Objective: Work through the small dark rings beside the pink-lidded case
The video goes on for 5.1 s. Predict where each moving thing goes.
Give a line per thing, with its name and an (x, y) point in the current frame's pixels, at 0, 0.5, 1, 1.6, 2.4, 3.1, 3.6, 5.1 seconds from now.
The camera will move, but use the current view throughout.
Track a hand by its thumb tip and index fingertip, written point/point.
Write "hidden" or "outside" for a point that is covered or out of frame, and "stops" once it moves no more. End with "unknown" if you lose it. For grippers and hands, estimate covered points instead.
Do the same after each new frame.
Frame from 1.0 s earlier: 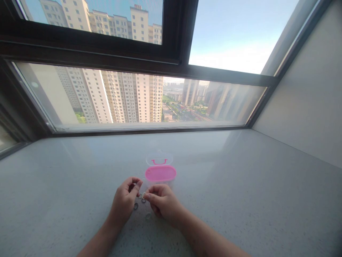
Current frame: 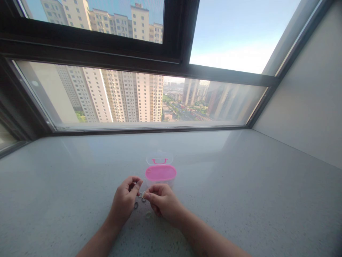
pale gold ring: (143, 195) (143, 195) (143, 195) (143, 195) (148, 188) stops
right hand: (144, 194)/(147, 198) (144, 194)/(147, 199) (144, 193)/(147, 198) (144, 192)/(147, 197) (149, 188)/(150, 192) stops

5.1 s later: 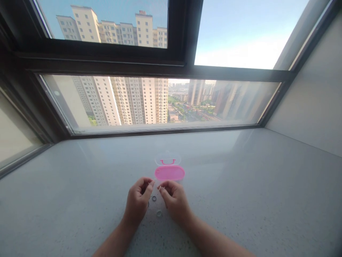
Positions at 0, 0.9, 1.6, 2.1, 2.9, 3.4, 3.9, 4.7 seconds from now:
pale gold ring: (159, 188) (158, 188) (158, 193) (202, 198) (168, 209) (158, 193) (161, 188) hidden
left hand: (154, 183)/(154, 186) (153, 187)/(153, 189) (146, 191)/(146, 193) (125, 216)/(124, 219) (157, 209)/(156, 211) (156, 193)/(157, 194) (158, 194)/(159, 192) (160, 194)/(164, 187)
right hand: (160, 188)/(158, 191) (160, 191)/(157, 192) (161, 194)/(158, 195) (203, 199)/(201, 203) (168, 209)/(169, 215) (159, 192)/(159, 196) (163, 190)/(163, 194) (162, 192)/(161, 198)

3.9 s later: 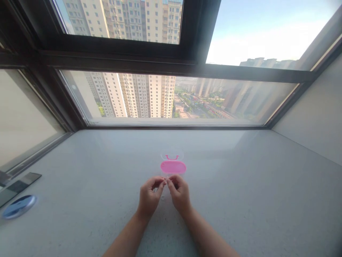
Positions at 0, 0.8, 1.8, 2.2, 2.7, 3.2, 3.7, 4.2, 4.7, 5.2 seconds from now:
left hand: (164, 183)/(165, 182) (165, 184)/(169, 178) (166, 183)/(168, 177) (167, 181)/(168, 177) (164, 180)/(166, 177) (163, 179)/(160, 173) (163, 180)/(161, 172) (167, 182)/(166, 180) (167, 181)/(167, 179) (163, 179)/(161, 172)
right hand: (168, 181)/(168, 184) (167, 182)/(166, 187) (167, 180)/(166, 185) (166, 180)/(165, 183) (165, 182)/(163, 183) (166, 179)/(164, 175) (164, 182)/(162, 182) (166, 180)/(164, 183) (167, 179)/(165, 185) (169, 180)/(168, 185)

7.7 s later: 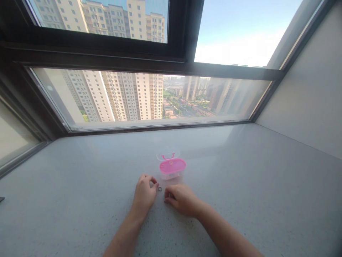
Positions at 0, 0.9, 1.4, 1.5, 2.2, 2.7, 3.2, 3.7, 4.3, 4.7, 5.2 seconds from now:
pale translucent ring: hidden (167, 197) (171, 192) (170, 194) (169, 191) (171, 187) (170, 190) stops
left hand: (156, 183)/(157, 184) (157, 176)/(158, 178) (154, 174)/(154, 175) stops
right hand: (166, 201)/(167, 199) (171, 198)/(167, 198) (171, 188)/(172, 192) (170, 191)/(171, 193) (171, 191)/(166, 190) (171, 184)/(171, 188) (171, 190)/(169, 189) (171, 190)/(168, 185) (172, 190)/(172, 189) (171, 194)/(172, 194) (170, 192)/(172, 192)

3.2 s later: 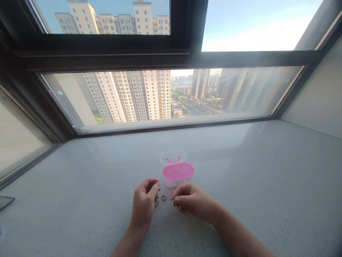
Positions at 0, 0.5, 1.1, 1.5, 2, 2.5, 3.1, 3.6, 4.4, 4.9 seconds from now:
right hand: (175, 202)/(174, 200) (176, 203)/(173, 196) (176, 203)/(177, 201) (174, 208)/(176, 207) (174, 206)/(176, 204) (175, 207)/(176, 205) (174, 205)/(175, 203) stops

